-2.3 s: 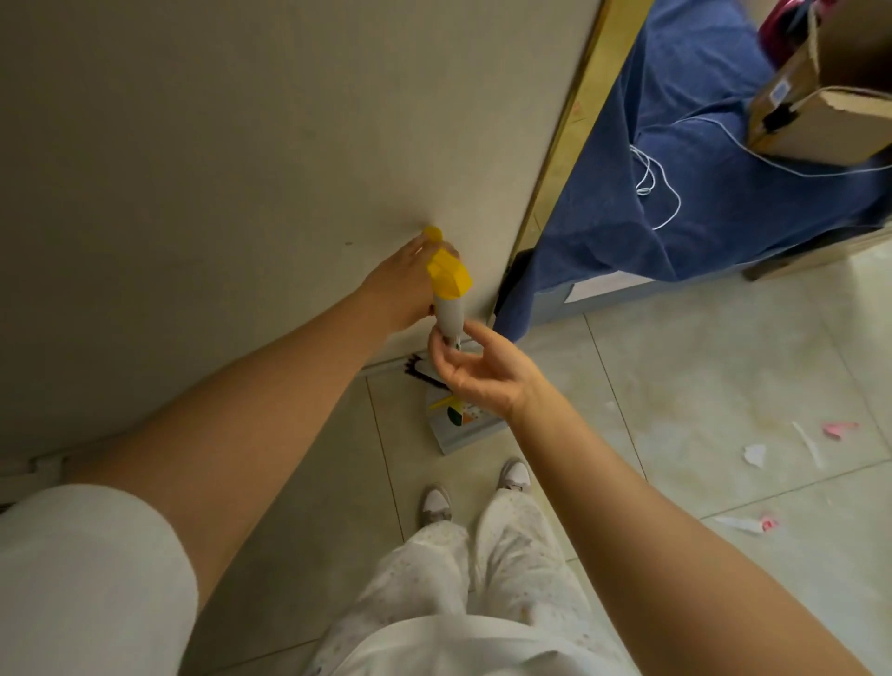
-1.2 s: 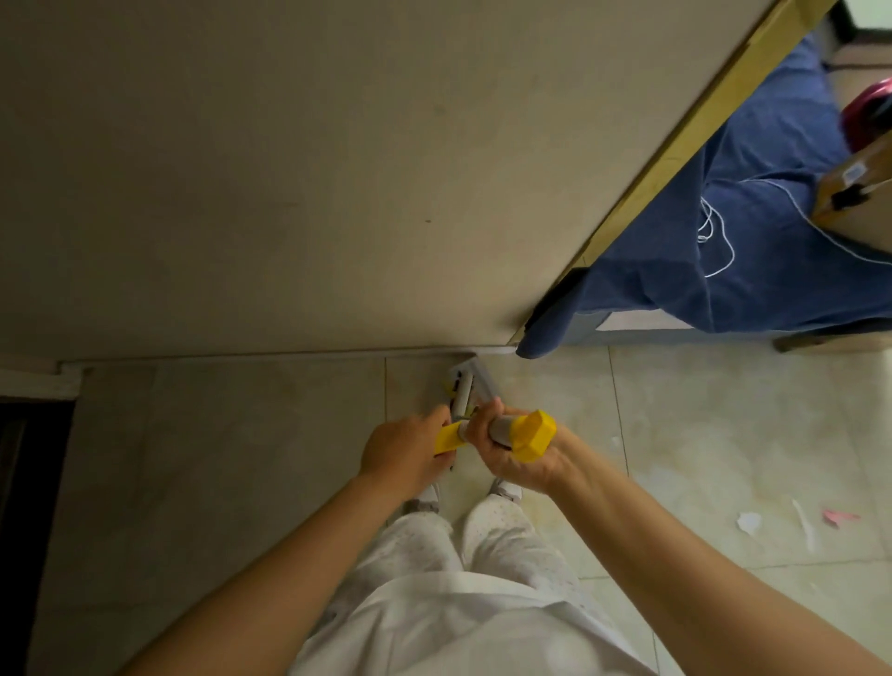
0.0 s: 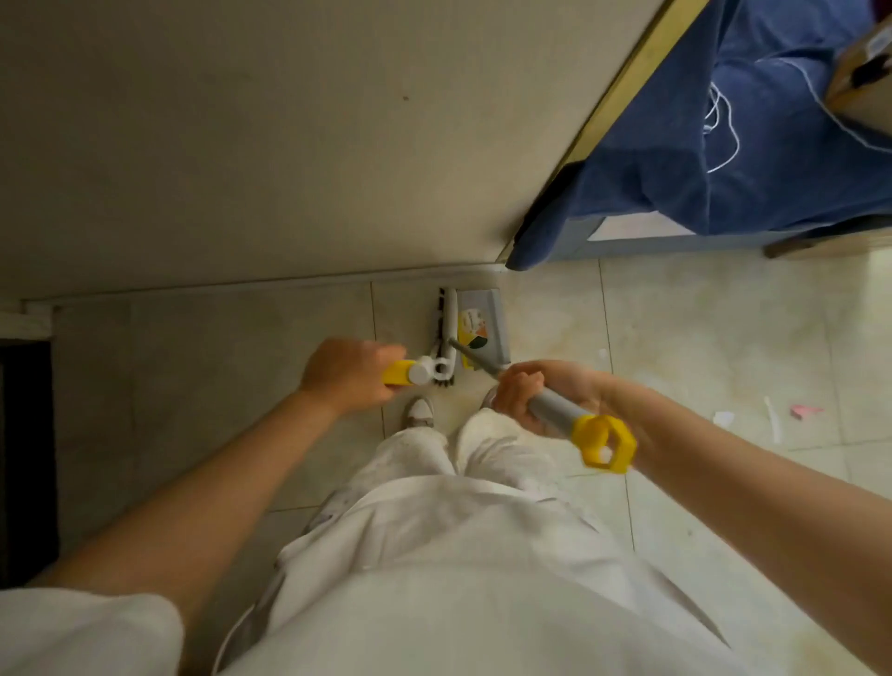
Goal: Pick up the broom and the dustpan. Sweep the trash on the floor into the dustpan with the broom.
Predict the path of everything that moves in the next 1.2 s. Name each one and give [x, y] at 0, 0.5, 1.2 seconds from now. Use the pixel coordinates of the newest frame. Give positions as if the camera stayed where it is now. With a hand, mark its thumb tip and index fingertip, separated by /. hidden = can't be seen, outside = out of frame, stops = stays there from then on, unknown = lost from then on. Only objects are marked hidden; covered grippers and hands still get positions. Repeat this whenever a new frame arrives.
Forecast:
gray broom with yellow tip: [499, 374] [512, 411] [645, 531]
gray and yellow long-handled dustpan: [475, 332] [478, 346] [599, 408]
left hand: [403, 385]/[384, 373] [424, 360]/[367, 359] [545, 414]/[507, 396]
right hand: [490, 381]/[505, 376] [515, 434]/[522, 442] [617, 551]/[636, 565]

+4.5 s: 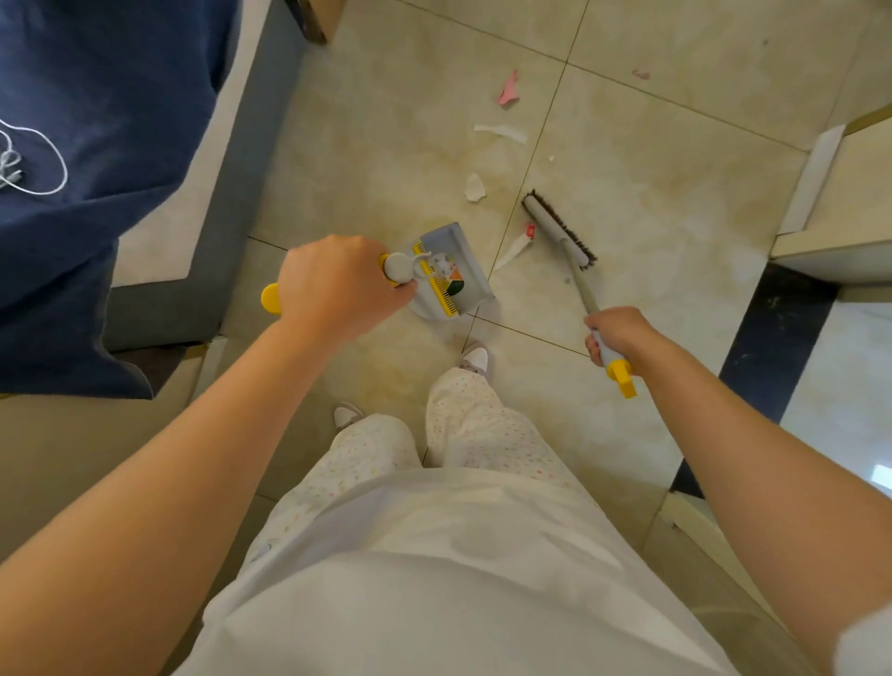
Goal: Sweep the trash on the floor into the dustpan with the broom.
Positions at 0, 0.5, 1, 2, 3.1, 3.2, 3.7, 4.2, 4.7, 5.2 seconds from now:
gray broom with yellow tip: [585, 295] [539, 334] [580, 307] [492, 204] [630, 104] [648, 90] [606, 100] [615, 70] [618, 12] outside
gray and yellow long-handled dustpan: [447, 273] [473, 275] [482, 260] [394, 82] outside outside outside outside outside outside
red and white wrapper: [517, 247] [513, 247] [498, 248] [412, 70] outside outside hidden hidden hidden hidden
wide white paper scrap: [474, 187] [474, 187] [474, 187] hidden outside outside hidden hidden hidden hidden
large pink paper scrap: [509, 91] [509, 91] [509, 91] [509, 91] [509, 91] [509, 91] [509, 91] [509, 91] outside outside
left hand: [406, 273]/[363, 291] [437, 255]/[384, 271] [424, 241]/[376, 256] [351, 62]/[298, 79] outside outside outside outside outside outside
right hand: [587, 325]/[587, 327] [554, 371]/[551, 374] [588, 337]/[582, 342] [507, 236]/[498, 242] [634, 147]/[636, 142] [655, 131]/[654, 131] [632, 133]/[631, 141] [648, 98]/[640, 115] [637, 33]/[637, 53] [570, 7]/[572, 0]

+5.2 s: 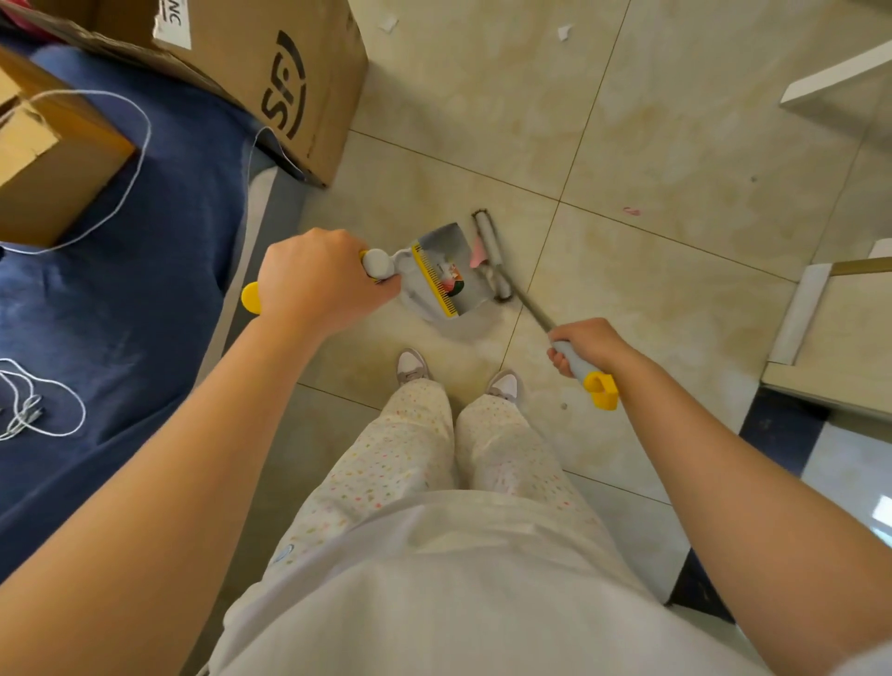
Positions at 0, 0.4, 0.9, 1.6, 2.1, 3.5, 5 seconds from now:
gray broom with yellow tip: [541, 319] [544, 320] [488, 301] [641, 275] [808, 188] [738, 126] [733, 131]
gray and yellow long-handled dustpan: [442, 275] [431, 264] [408, 252] [532, 190] [715, 87] outside outside
large pink paper scrap: [477, 255] [449, 269] hidden hidden hidden hidden hidden
left hand: [401, 264]/[348, 284] [387, 268]/[341, 288] [376, 256]/[331, 276] [473, 180]/[419, 195] [678, 76]/[627, 87] [704, 1]/outside outside
right hand: [555, 340]/[556, 349] [561, 355]/[554, 358] [513, 325]/[504, 333] [641, 308]/[635, 317] [807, 218]/[802, 223] [760, 171]/[762, 172] [739, 178]/[736, 180]

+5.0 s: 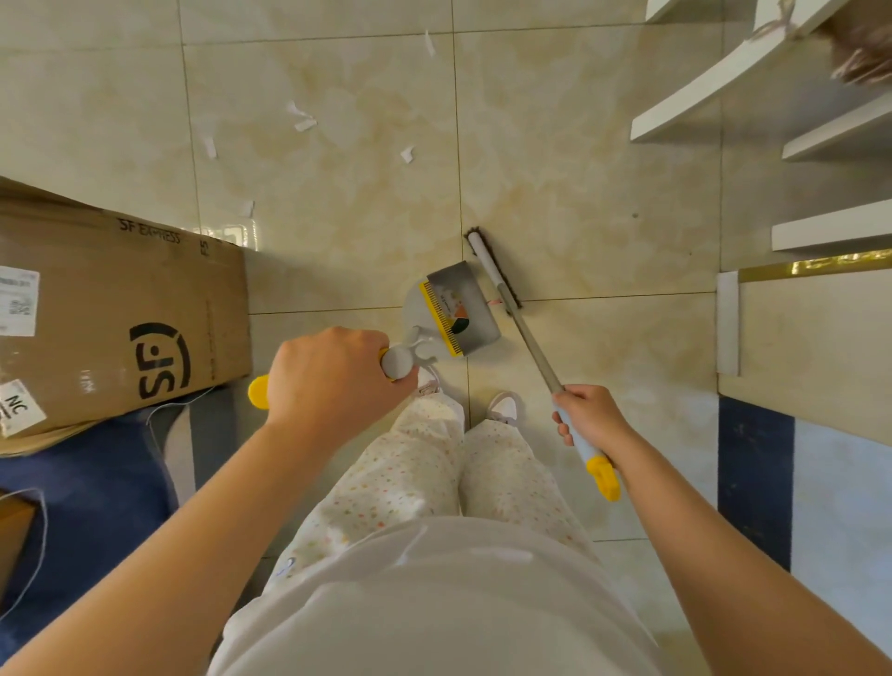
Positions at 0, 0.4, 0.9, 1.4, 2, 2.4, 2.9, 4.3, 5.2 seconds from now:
gray broom with yellow tip: [538, 357] [554, 361] [539, 354] [513, 355] [484, 259] [458, 112] [434, 48] [380, 24] outside
gray and yellow long-handled dustpan: [450, 311] [450, 315] [415, 315] [386, 316] [325, 256] [300, 117] [309, 17] outside outside
left hand: [409, 353]/[361, 378] [403, 370]/[352, 392] [355, 357]/[302, 378] [324, 357]/[269, 379] [267, 292]/[217, 331] [256, 145]/[221, 191] [266, 58]/[238, 98] [192, 57]/[143, 75] outside
right hand: [559, 401]/[554, 411] [579, 406]/[574, 413] [555, 396]/[556, 408] [544, 398]/[540, 407] [512, 305]/[511, 309] [486, 153]/[480, 153] [464, 67]/[459, 67] [414, 30]/[422, 36] outside

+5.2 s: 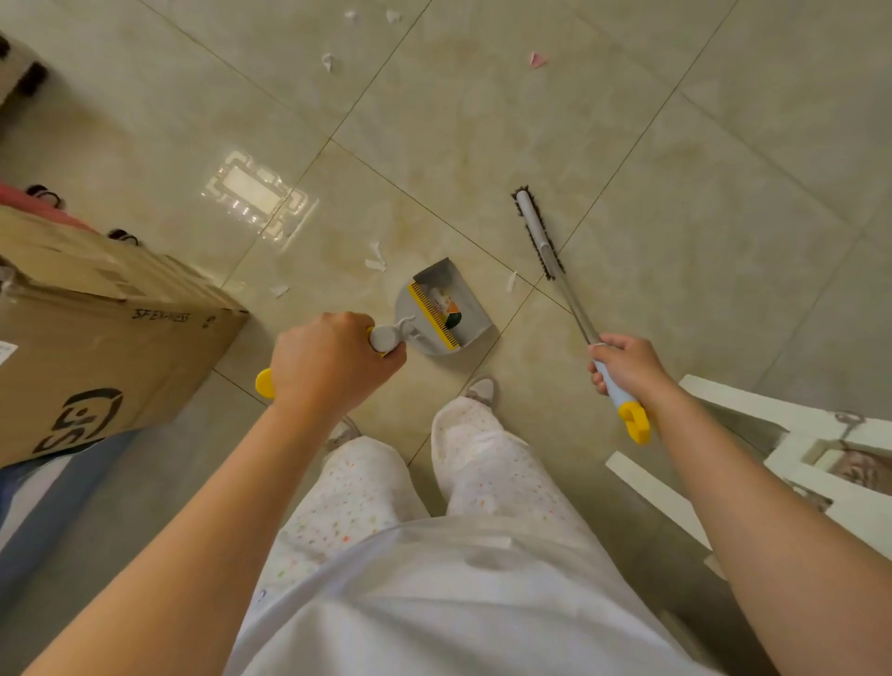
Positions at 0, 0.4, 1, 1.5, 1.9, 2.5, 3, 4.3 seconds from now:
gray broom with yellow tip: [580, 315] [546, 310] [558, 300] [534, 313] [545, 300] [510, 297] [475, 324] [367, 266]
gray and yellow long-handled dustpan: [440, 309] [476, 276] [467, 264] [466, 269] [462, 281] [386, 318] [383, 318] [196, 302]
left hand: [394, 335]/[351, 363] [434, 284]/[397, 306] [432, 282]/[395, 308] [432, 289]/[397, 315] [421, 302]/[386, 328] [347, 349]/[310, 378] [349, 346]/[313, 377] [148, 339]/[124, 370]
right hand: [593, 353]/[596, 338] [562, 340]/[558, 331] [585, 342]/[584, 327] [568, 353]/[565, 343] [575, 342]/[574, 324] [542, 344]/[539, 322] [513, 350]/[507, 344] [384, 301]/[396, 283]

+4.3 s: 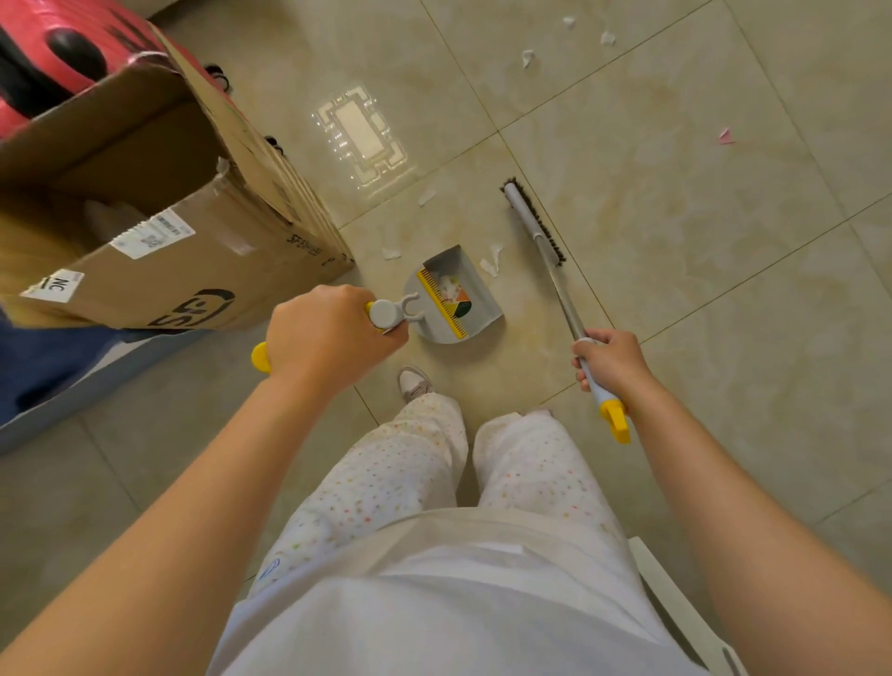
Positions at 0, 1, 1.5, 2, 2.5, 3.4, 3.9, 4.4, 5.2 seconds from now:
gray broom with yellow tip: [569, 307] [543, 266] [534, 225] [476, 207] [454, 258] [447, 278] [457, 271] [503, 254] [541, 220]
gray and yellow long-handled dustpan: [450, 297] [451, 221] [428, 229] [354, 250] [344, 263] [323, 296] [319, 305] [344, 261] [405, 203]
bent white paper scrap: [492, 261] [473, 267] hidden hidden hidden hidden hidden hidden hidden
left hand: [395, 314]/[361, 333] [412, 236]/[369, 262] [386, 256]/[346, 291] [319, 296]/[287, 340] [305, 306]/[286, 345] [301, 327]/[277, 370] [288, 331]/[267, 372] [309, 297]/[281, 342] [337, 239]/[313, 278]
right hand: [577, 349]/[585, 331] [576, 307]/[574, 297] [563, 256]/[557, 251] [499, 226]/[498, 229] [493, 270]/[491, 272] [478, 297]/[479, 299] [515, 268]/[516, 278] [541, 288]/[536, 281] [567, 249]/[562, 254]

